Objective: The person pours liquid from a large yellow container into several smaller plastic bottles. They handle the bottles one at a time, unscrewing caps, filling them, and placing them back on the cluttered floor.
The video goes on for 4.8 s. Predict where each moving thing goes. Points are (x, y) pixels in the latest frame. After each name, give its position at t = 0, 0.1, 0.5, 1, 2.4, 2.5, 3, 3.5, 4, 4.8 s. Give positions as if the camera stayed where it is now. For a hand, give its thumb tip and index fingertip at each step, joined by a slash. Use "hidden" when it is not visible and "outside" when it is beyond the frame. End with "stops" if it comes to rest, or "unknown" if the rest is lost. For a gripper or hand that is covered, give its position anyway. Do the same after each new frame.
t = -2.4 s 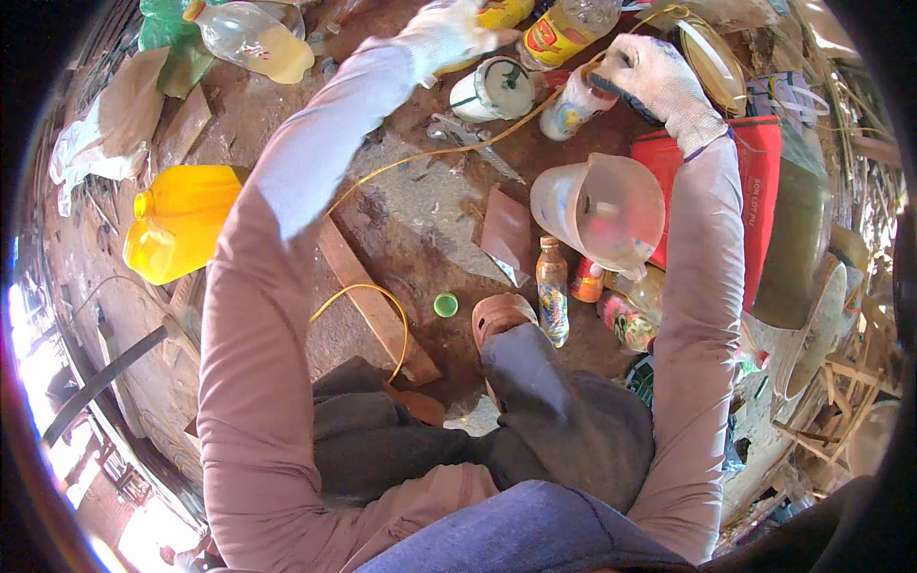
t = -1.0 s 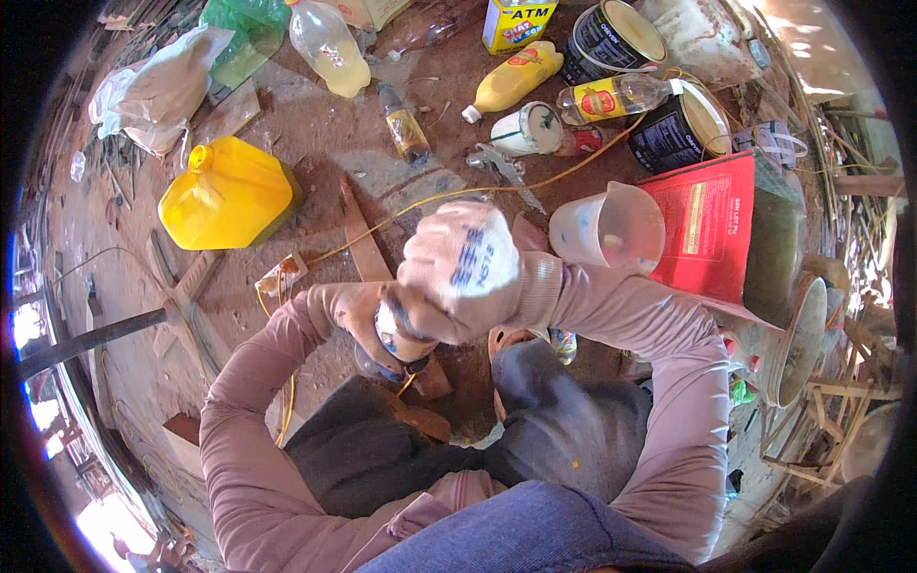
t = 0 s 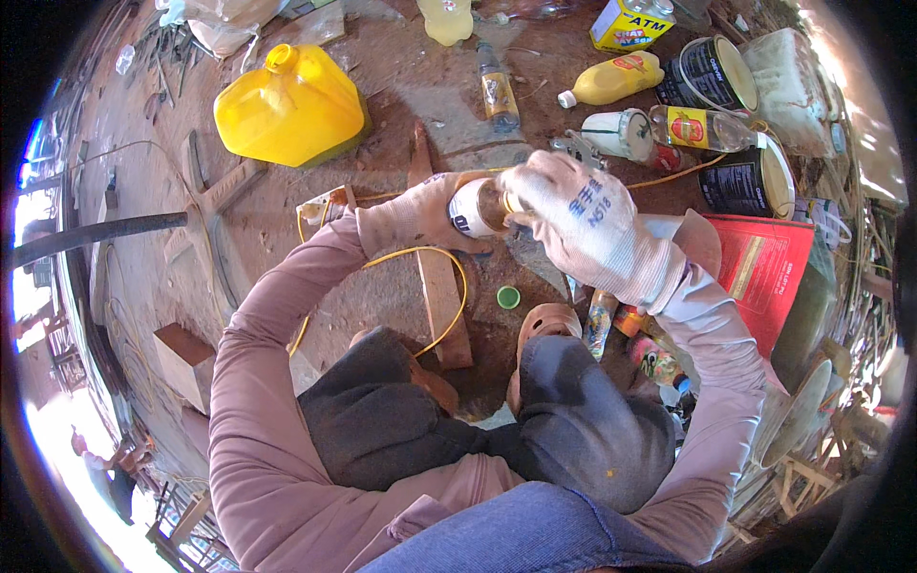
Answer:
plastic bottle with white and blue label: (476, 209) (476, 198) (469, 182) (462, 174) (374, 133) (383, 140) (420, 129) (399, 105) (410, 26) (399, 11)
white bottle cap: hidden hidden (510, 183) (505, 182) hidden hidden (583, 157) (564, 157) (577, 154) (578, 155)
left hand: (484, 251)/(505, 196) (488, 237)/(500, 179) (484, 211)/(484, 152) (483, 201)/(483, 143) (364, 113)/(383, 61) (391, 135)/(394, 69) (445, 163)/(426, 96) (424, 109)/(412, 86) outside/(409, 5) outside
right hand: (521, 213)/(518, 184) (523, 208)/(510, 180) (518, 195)/(511, 165) (506, 207)/(497, 168) (587, 176)/(562, 150) (587, 178)/(562, 151) (587, 176)/(572, 133) (564, 177)/(551, 139) (578, 171)/(574, 133) (579, 169)/(576, 131)

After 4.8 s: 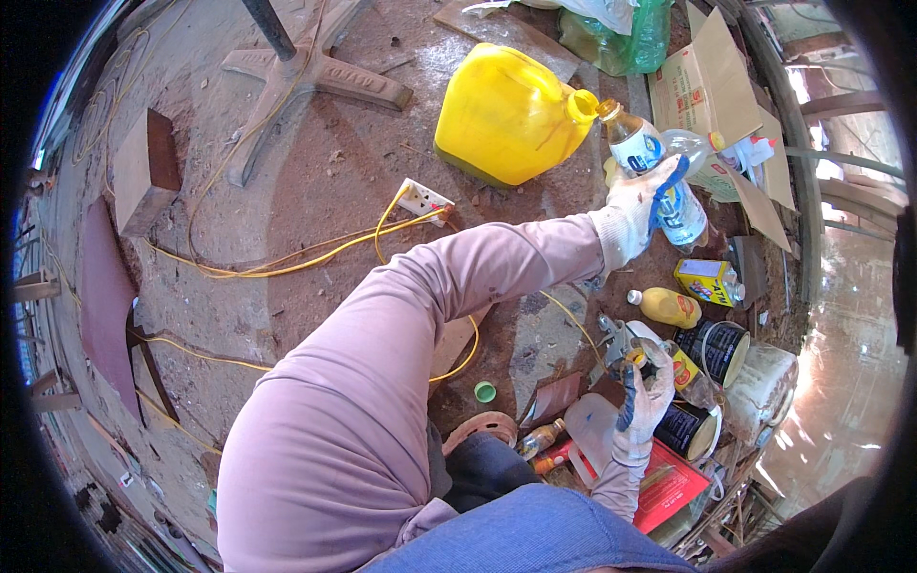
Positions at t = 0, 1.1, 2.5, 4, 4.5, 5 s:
plastic bottle with white and blue label: (655, 175) (653, 171) (615, 242) (584, 303) (550, 327) (515, 352)
white bottle cap: (636, 358) (636, 358) (630, 356) (631, 347) (579, 356) (544, 379)
left hand: (675, 161)/(665, 154) (680, 163)/(666, 152) (625, 231)/(647, 215) (565, 315)/(601, 286) (517, 334)/(554, 309) (481, 360)/(515, 337)
right hand: (630, 367)/(647, 344) (629, 367)/(648, 343) (625, 370)/(638, 342) (622, 359)/(647, 340) (572, 377)/(581, 366) (550, 375)/(566, 365)

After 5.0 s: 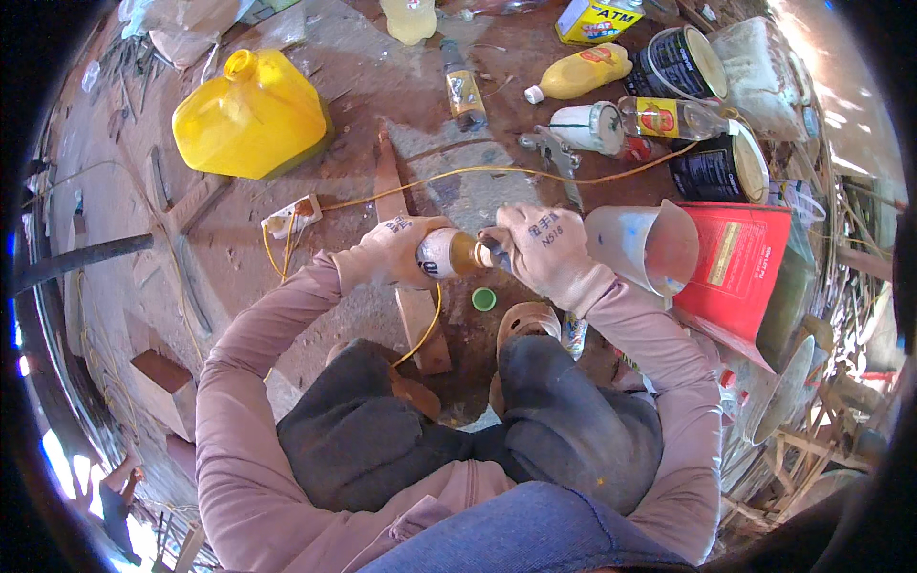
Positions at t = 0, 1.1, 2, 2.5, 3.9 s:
plastic bottle with white and blue label: (446, 254) (457, 253) (480, 207) (496, 165) (461, 329)
white bottle cap: (486, 255) hidden hidden (522, 121) hidden
left hand: (433, 285)/(448, 237) (447, 292)/(467, 241) (468, 239)/(464, 180) (501, 217)/(469, 138) (425, 324)/(467, 293)
right hand: (487, 246)/(497, 222) (485, 255)/(504, 237) (518, 191)/(520, 195) (461, 205)/(478, 157) (447, 368)/(440, 304)

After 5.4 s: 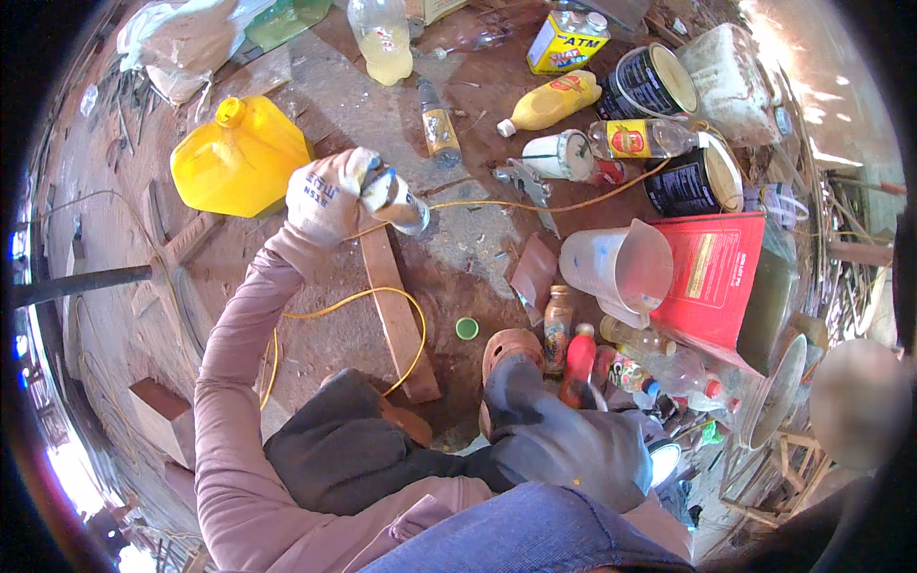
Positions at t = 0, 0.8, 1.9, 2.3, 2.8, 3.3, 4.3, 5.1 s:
plastic bottle with white and blue label: (397, 203) (375, 162) (365, 168) (370, 164) (374, 162) (378, 162) (370, 162) (378, 162)
red bottle with white cap: (579, 367) (597, 130) (576, 166) (628, 190) (695, 209) (655, 157) (666, 192) (666, 192)
amber bottle with colorful label: (556, 329) (556, 329) (556, 329) (556, 329) (556, 329) (556, 329) (556, 329) (656, 222)
left hand: (381, 191)/(376, 163) (368, 137)/(350, 130) (362, 153)/(345, 146) (357, 141)/(346, 130) (350, 142)/(357, 128) (367, 140)/(357, 130) (356, 143)/(350, 122) (369, 133)/(360, 120)
right hand: (574, 364)/(575, 347) (557, 172)/(574, 125) (544, 178)/(589, 150) (605, 193)/(656, 171) (684, 206)/(717, 194) (643, 150)/(682, 136) (607, 259)/(623, 253) (640, 235)/(679, 206)

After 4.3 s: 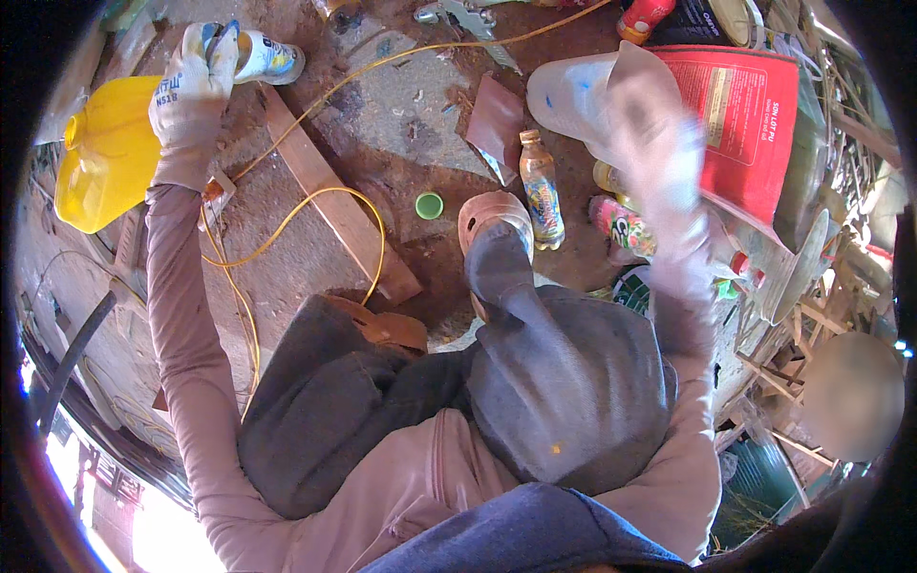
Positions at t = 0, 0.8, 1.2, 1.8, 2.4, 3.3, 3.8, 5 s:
plastic bottle with white and blue label: (261, 57) (271, 53) (266, 56) (262, 52) (262, 56) (251, 56) (257, 65) (407, 163)
amber bottle with colorful label: (540, 191) (671, 49) (658, 23) (673, 38) (693, 61) stops
pink-labeled bottle with blue cap: (623, 226) (623, 226) (623, 226) (623, 226) (578, 195) (616, 86) (627, 48) (627, 48)
left hand: (236, 46)/(222, 29) (247, 29)/(235, 20) (221, 55)/(238, 19) (209, 48)/(214, 22) (207, 64)/(220, 31) (199, 55)/(211, 33) (209, 54)/(215, 50) (345, 159)/(366, 83)
right hand: (601, 99)/(622, 91) (649, 65)/(703, 31) (663, 10)/(693, 5) (672, 256)/(689, 252) (601, 236)/(616, 213) (635, 23)/(655, 22) (372, 218)/(375, 166) (392, 212)/(387, 166)

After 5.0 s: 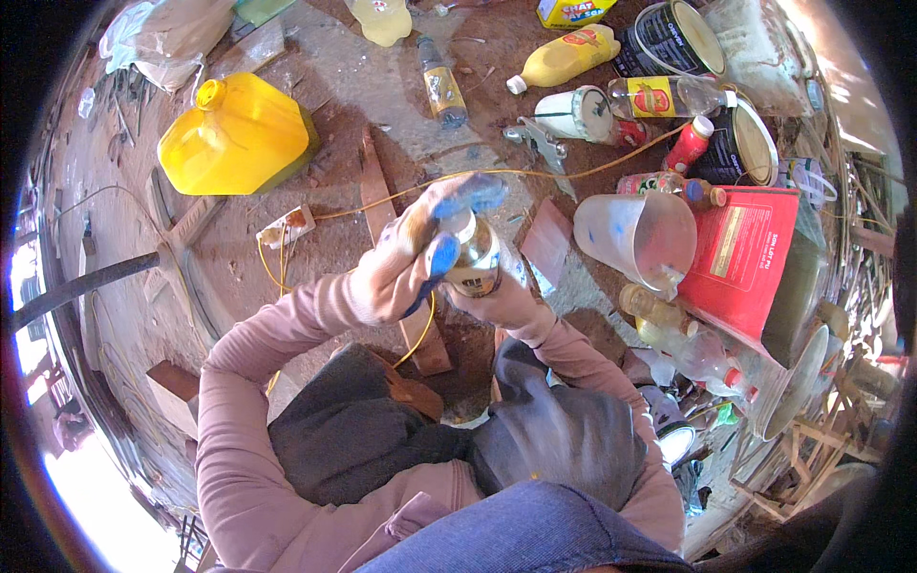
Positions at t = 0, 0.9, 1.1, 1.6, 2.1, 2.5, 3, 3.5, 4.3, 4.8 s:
plastic bottle with white and blue label: (474, 256) (465, 243) (466, 254) (461, 266) (477, 261) (485, 262) (501, 204) (411, 71) (444, 81) (407, 98)
white bottle cap: (456, 219) (416, 208) (415, 220) (415, 250) (373, 230) (339, 214) (300, 195) hidden hidden hidden
large yellow jug: (235, 136) (235, 136) (235, 136) (235, 136) (235, 136) (235, 136) (235, 136) (247, 132) (265, 167) (263, 174)
left hand: (450, 242)/(471, 190) (437, 239)/(429, 179) (412, 266)/(445, 219) (409, 271)/(431, 225) (420, 276)/(412, 240) (432, 292)/(454, 249) (304, 207)/(315, 180) (163, 124)/(158, 119) (180, 189)/(189, 177) (175, 212)/(190, 187)
right hand: (445, 294)/(448, 255) (454, 270)/(480, 229) (452, 280)/(473, 237) (456, 291)/(474, 242) (465, 284)/(481, 237) (478, 275)/(489, 232) (486, 226)/(496, 174) (423, 123)/(414, 49) (439, 137)/(448, 71) (418, 140)/(406, 70)

